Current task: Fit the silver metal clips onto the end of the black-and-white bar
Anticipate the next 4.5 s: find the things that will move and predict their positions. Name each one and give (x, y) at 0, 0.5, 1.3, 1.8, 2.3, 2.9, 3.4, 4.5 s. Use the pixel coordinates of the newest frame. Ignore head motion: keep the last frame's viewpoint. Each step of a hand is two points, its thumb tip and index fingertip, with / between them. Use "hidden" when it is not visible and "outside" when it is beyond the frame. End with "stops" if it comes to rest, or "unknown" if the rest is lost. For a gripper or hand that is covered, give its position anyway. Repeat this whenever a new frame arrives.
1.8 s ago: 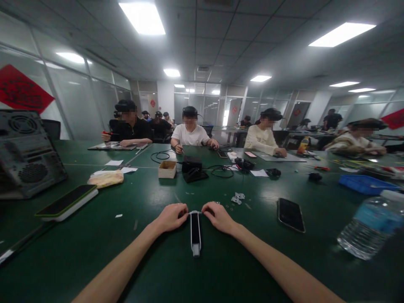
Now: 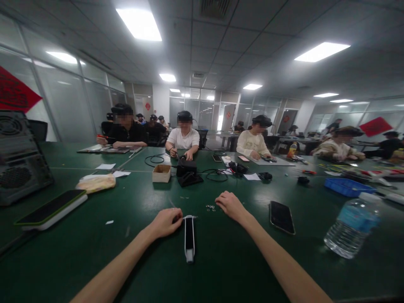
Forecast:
right hand: (218, 203)/(216, 203) (224, 207)/(222, 209) (216, 212)/(216, 214) (218, 219)/(219, 221) (201, 214)/(196, 214) (198, 219)/(196, 218) (197, 219)/(195, 218) (196, 221)/(194, 219)

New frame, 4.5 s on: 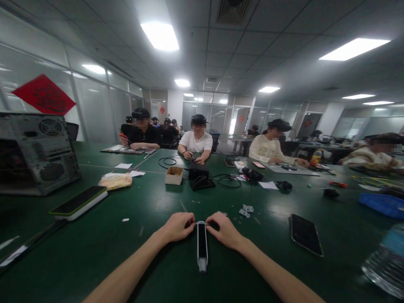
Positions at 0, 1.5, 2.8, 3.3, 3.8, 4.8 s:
right hand: (207, 227)/(205, 225) (208, 227)/(207, 226) (242, 215)/(242, 218) (230, 213)/(230, 215) (213, 222)/(211, 225) (211, 225)/(211, 226)

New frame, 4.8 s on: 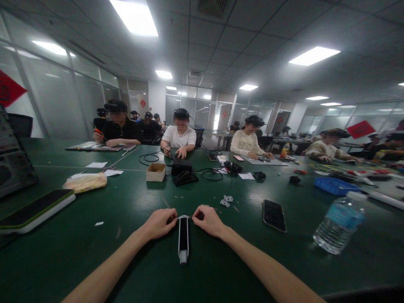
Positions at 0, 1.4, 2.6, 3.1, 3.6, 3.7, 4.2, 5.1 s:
left hand: (177, 221)/(176, 222) (176, 221)/(176, 222) (176, 222)/(176, 222) (176, 221)/(175, 222) (178, 221)/(177, 221) (177, 221)/(177, 221) (177, 221)/(177, 221) (178, 215)/(178, 214)

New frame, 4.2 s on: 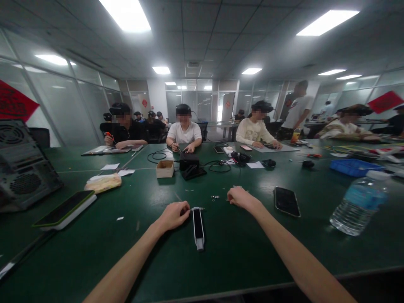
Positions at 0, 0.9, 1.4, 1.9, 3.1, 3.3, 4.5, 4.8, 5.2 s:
right hand: (233, 202)/(230, 202) (208, 199)/(206, 200) (200, 208)/(197, 208) (205, 209)/(204, 209) stops

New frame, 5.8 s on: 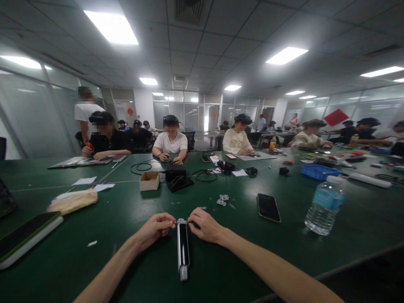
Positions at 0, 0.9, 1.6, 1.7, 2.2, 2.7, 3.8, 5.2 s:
left hand: (174, 224)/(174, 223) (177, 223)/(176, 224) (176, 228)/(175, 228) (176, 227)/(174, 226) (177, 226)/(176, 227) (179, 228)/(177, 228) (178, 229)/(178, 228) (183, 229)/(182, 227)
right hand: (191, 225)/(188, 225) (191, 227)/(191, 228) (191, 228)/(189, 229) (191, 227)/(189, 229) (192, 227)/(190, 228) (192, 225)/(189, 225) (202, 212)/(201, 213) (187, 226)/(184, 225)

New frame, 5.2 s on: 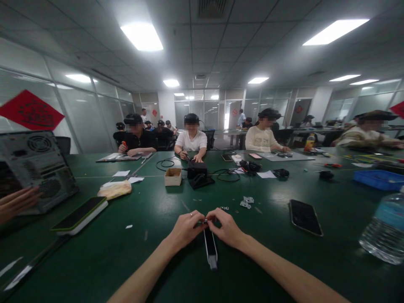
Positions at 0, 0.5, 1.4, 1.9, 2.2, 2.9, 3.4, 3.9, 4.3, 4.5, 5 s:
left hand: (206, 225)/(205, 224) (204, 225)/(206, 224) (197, 225)/(199, 224) stops
right hand: (210, 223)/(207, 221) (210, 223)/(208, 221) (216, 222)/(216, 223) stops

